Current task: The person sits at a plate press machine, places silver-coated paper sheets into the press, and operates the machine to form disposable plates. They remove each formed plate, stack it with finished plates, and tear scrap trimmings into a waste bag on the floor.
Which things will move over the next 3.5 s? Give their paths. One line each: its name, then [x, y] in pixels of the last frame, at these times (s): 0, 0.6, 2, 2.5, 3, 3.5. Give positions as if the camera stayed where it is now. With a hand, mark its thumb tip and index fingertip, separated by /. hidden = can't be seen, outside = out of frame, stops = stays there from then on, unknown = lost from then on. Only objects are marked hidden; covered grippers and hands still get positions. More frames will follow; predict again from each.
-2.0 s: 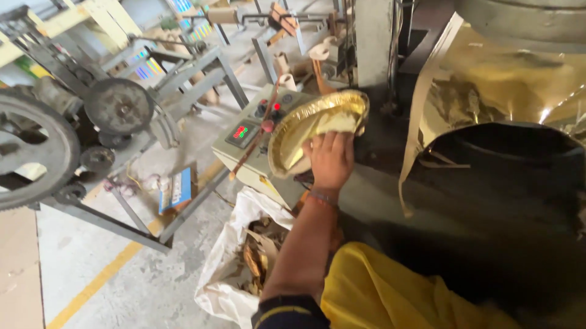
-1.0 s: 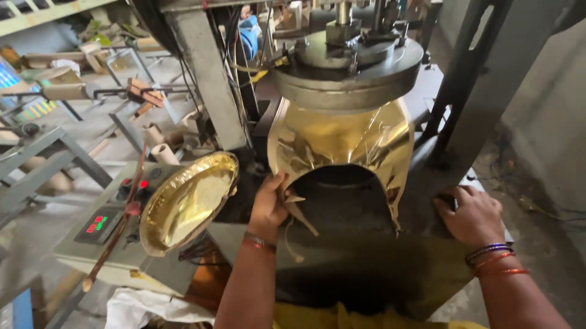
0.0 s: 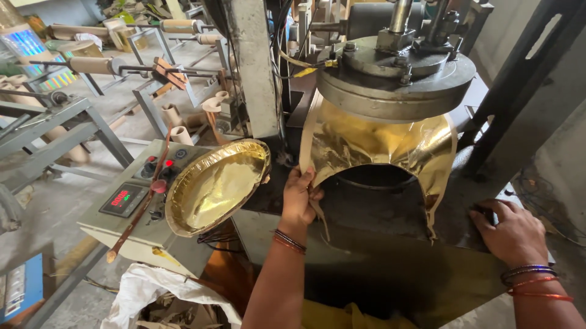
gold-coated paper sheet: [380, 142] [378, 150] [386, 156] [429, 172] stops
gold paper scrap trimmings: hidden hidden hidden [390, 155] [450, 151] [396, 154]
left hand: [310, 168]/[309, 166] [308, 169]/[308, 165] [327, 161]/[324, 167] [354, 189]/[351, 181] [424, 181]/[407, 182] [398, 184]/[398, 179]

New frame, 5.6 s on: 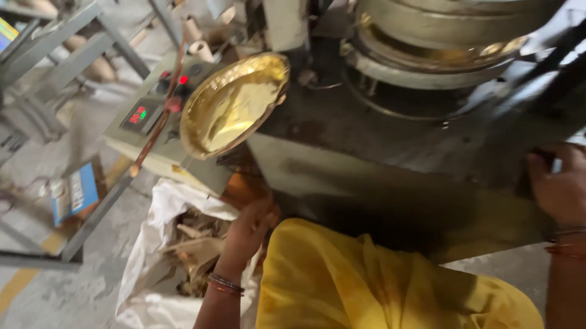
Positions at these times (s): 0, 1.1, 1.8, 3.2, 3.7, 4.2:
gold paper plate: [435, 53] [378, 215] [368, 260] [239, 54] [237, 99] [362, 296]
left hand: [272, 221]/[267, 207] [316, 255]/[316, 253] [385, 280]/[383, 269] [196, 116]/[185, 113] [252, 138]/[244, 134] [302, 323]/[292, 292]
right hand: [541, 165]/[548, 168] [541, 152]/[560, 147] [404, 275]/[402, 266] unknown

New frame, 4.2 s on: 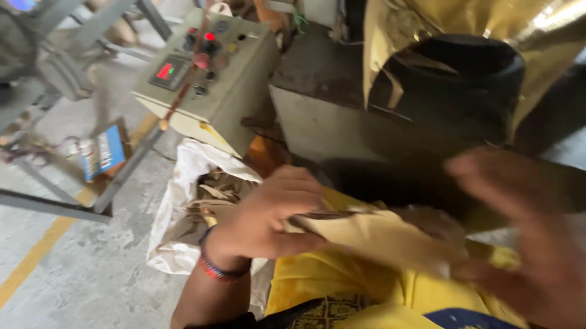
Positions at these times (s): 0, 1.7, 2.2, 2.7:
gold paper plate: [375, 236] [279, 119] [286, 57] [267, 64]
left hand: [322, 241]/[314, 212] [212, 139]/[207, 140] [319, 87]/[316, 82] [429, 77]/[392, 23]

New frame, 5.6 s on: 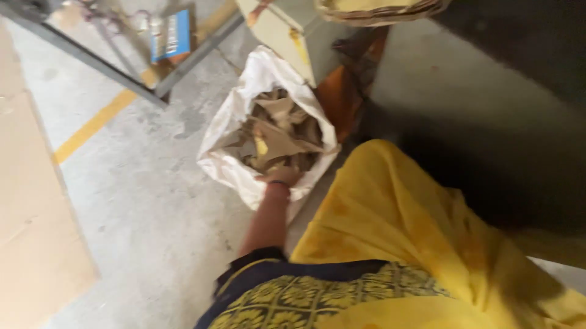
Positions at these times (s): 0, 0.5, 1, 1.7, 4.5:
gold paper plate: hidden outside outside [559, 273] outside
left hand: [306, 166]/[291, 160] [564, 80]/outside outside [492, 226]/[522, 185] [535, 34]/outside

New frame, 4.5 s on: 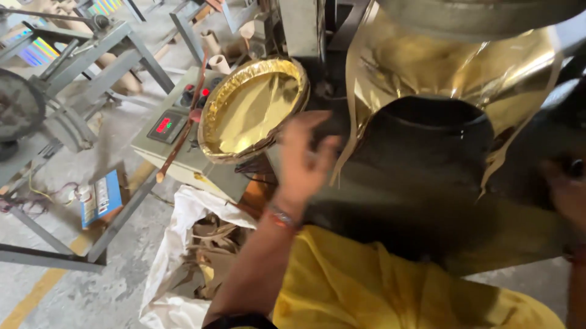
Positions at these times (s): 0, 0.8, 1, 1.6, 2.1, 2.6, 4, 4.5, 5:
gold-coated paper sheet: [449, 69] [456, 85] [458, 84] [452, 84] [473, 84] outside stops
gold paper scrap trimmings: hidden hidden hidden hidden hidden [437, 89] [91, 263] [232, 243] [225, 250]
left hand: [334, 137]/[322, 114] [357, 102]/[354, 99] [356, 104]/[353, 97] [372, 101]/[365, 101] [373, 95]/[367, 99] [426, 125]/[428, 116] [164, 250]/[138, 247] [262, 257]/[243, 250] [292, 192]/[288, 176]
right hand: [553, 169]/[563, 165] [544, 168]/[567, 156] [543, 167]/[568, 153] stops

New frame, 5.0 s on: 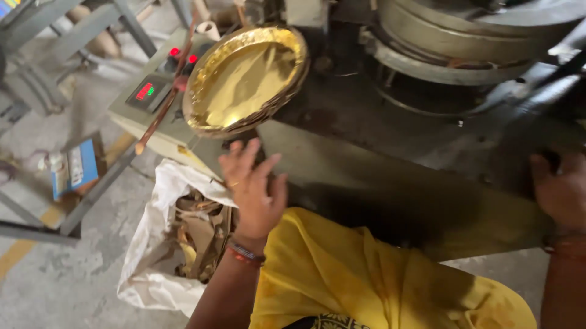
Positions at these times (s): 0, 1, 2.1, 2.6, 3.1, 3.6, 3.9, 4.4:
gold paper plate: hidden [484, 27] [390, 260] [385, 246] [381, 241] [388, 248] stops
left hand: [281, 174]/[277, 157] [465, 80]/[459, 35] [350, 251]/[351, 234] [373, 269]/[364, 264] [378, 278]/[379, 278] [372, 273]/[369, 268] [374, 279]/[373, 276] [373, 280]/[371, 279]
right hand: [539, 163]/[556, 162] [537, 158]/[557, 146] [445, 261]/[437, 237] [401, 292]/[405, 289] [409, 274]/[408, 270] [405, 289]/[402, 279] [411, 295]/[407, 291] [415, 298]/[414, 296]

